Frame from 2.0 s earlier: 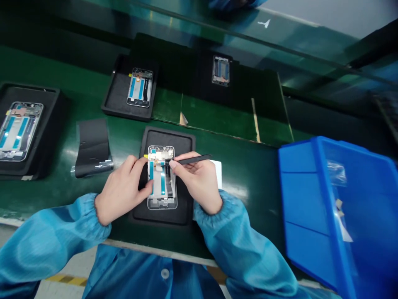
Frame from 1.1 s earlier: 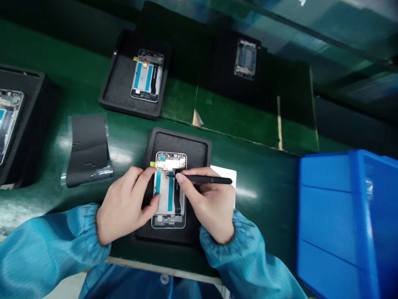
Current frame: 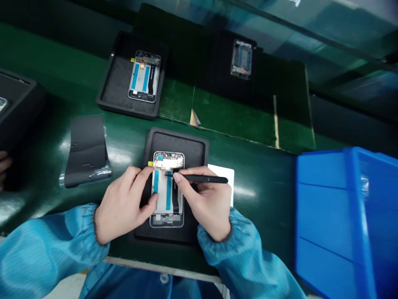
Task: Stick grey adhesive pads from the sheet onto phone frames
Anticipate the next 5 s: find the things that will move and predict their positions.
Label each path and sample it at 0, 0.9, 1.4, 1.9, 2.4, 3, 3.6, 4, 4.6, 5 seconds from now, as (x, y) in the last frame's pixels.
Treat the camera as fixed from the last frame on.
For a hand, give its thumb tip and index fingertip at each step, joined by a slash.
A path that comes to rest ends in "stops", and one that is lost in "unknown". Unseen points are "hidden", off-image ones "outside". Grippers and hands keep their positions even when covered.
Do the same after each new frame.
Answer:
black tweezers: (197, 178) (196, 177) (196, 177) (196, 177) (196, 178) (202, 176) (202, 175) (202, 176) (208, 177) (216, 183)
black adhesive strip sheet with clear backing: (86, 151) (86, 151) (86, 151) (86, 151) (86, 151) (86, 151) (86, 151) (86, 151) (91, 155) (92, 172)
left hand: (152, 192)/(153, 169) (152, 191)/(153, 169) (152, 191)/(152, 168) (153, 193)/(157, 171) (153, 192)/(159, 173) (154, 193)/(163, 176) (154, 193)/(159, 177) (138, 194)/(141, 184) (82, 184)/(77, 168) (81, 198)/(77, 182)
right hand: (176, 175)/(180, 173) (175, 174)/(180, 173) (176, 174)/(180, 173) (176, 174)/(180, 173) (177, 175)/(180, 174) (182, 173)/(186, 172) (183, 173)/(186, 171) (184, 172)/(187, 169) (187, 171)/(189, 171) (195, 178)/(190, 179)

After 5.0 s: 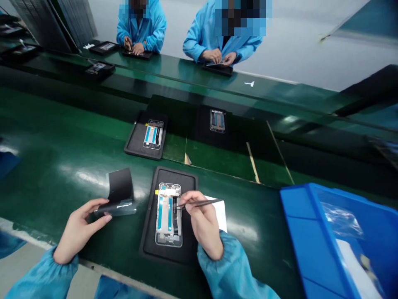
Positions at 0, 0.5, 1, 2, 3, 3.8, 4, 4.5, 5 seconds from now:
black tweezers: (199, 203) (154, 213) (155, 214) (160, 232) (158, 238) (162, 240) (162, 240) (162, 242) (164, 245)
black adhesive strip sheet with clear backing: (118, 195) (130, 210) (131, 205) (127, 208) (129, 212) stops
left hand: (111, 213)/(107, 202) (121, 228)/(117, 203) (130, 224)/(125, 197) (125, 218)/(128, 208) (123, 219)/(122, 204) (127, 220)/(125, 206) (127, 221)/(125, 207) stops
right hand: (186, 200)/(184, 200) (135, 217)/(138, 222) (138, 219)/(138, 216) (140, 230)/(144, 224) (135, 232)/(146, 228) (142, 231)/(151, 229) (141, 233)/(151, 230) stops

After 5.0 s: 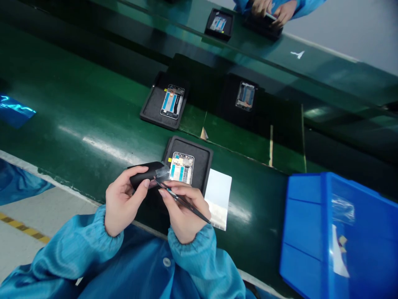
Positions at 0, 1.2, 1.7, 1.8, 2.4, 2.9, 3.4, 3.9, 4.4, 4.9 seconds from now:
black tweezers: (183, 202) (182, 197) (182, 197) (186, 196) (208, 172) (206, 174) stops
black adhesive strip sheet with clear backing: (149, 173) (148, 172) (148, 172) (148, 170) (133, 150) (148, 137) stops
left hand: (149, 181)/(146, 168) (147, 182)/(144, 168) (147, 183)/(143, 167) (145, 180)/(142, 165) (129, 158)/(128, 134) (169, 170)/(175, 163) (174, 169)/(178, 161) stops
right hand: (161, 192)/(172, 191) (161, 188)/(172, 189) (162, 188)/(172, 190) (166, 186)/(176, 189) (193, 165)/(199, 169) (190, 166)/(196, 169) stops

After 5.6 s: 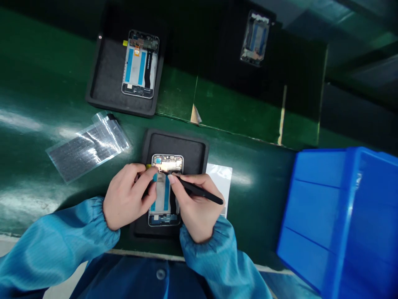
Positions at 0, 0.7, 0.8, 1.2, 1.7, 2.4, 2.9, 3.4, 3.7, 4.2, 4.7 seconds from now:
black tweezers: (193, 188) (193, 188) (193, 188) (192, 188) (204, 188) (212, 198) (251, 223) (252, 208) (263, 219) (238, 224) (268, 233)
black foam tray with phone frame: (172, 185) (172, 185) (172, 185) (172, 185) (172, 185) (168, 188) (94, 175) outside stops
left hand: (152, 182)/(156, 168) (151, 182)/(157, 169) (152, 181)/(157, 168) (152, 183)/(159, 169) (152, 188)/(162, 171) (137, 191)/(133, 185) unknown
right hand: (171, 177)/(181, 180) (170, 177)/(180, 180) (170, 177)/(180, 180) (171, 178)/(181, 181) (181, 177)/(192, 180) (198, 189)/(196, 186) (240, 205)/(218, 200) (229, 200)/(229, 196) (241, 212)/(244, 206) (213, 218)/(212, 213) (246, 221)/(248, 218)

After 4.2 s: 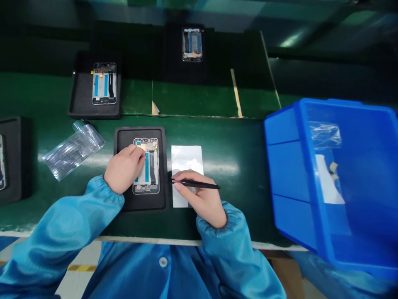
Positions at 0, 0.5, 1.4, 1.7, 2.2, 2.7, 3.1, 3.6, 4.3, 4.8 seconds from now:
black tweezers: (196, 184) (237, 194) (231, 194) (230, 195) (230, 194) (221, 200) (187, 192) (180, 182) (165, 151) (164, 151)
small grey adhesive pad: hidden hidden (201, 188) (201, 188) (201, 188) (182, 195) (155, 191) (150, 184) (144, 154) (143, 153)
left hand: (143, 155)/(143, 158) (103, 169)/(100, 157) (191, 193)/(197, 177) (192, 194)/(196, 177) (192, 194)/(197, 176) (184, 200)/(177, 195) (152, 190)/(152, 194) (140, 185)/(143, 186) (135, 171)/(136, 163) (135, 170)/(136, 164)
right hand: (175, 183)/(174, 180) (216, 188)/(220, 186) (211, 190)/(213, 186) (210, 191)/(213, 186) (211, 190)/(216, 187) (196, 196)/(202, 192) (168, 191)/(172, 187) (162, 182)/(168, 179) (149, 152)/(157, 149) (149, 152)/(156, 151)

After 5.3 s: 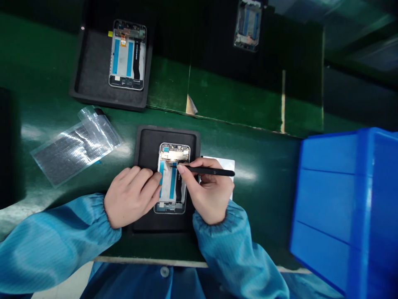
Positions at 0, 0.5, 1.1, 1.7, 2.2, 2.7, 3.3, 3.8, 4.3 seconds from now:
left hand: (158, 185)/(158, 176) (158, 185)/(158, 176) (162, 186)/(166, 164) (163, 187)/(167, 164) (162, 187)/(169, 165) (161, 187)/(165, 170) (163, 185)/(170, 162) (157, 184)/(166, 162) (153, 183)/(156, 172)
right hand: (180, 166)/(189, 166) (181, 166)/(189, 165) (180, 167)/(188, 166) (182, 167)/(192, 165) (182, 166)/(192, 164) (185, 166)/(194, 163) (186, 166)/(194, 163) (191, 164)/(197, 161) (190, 166)/(196, 163)

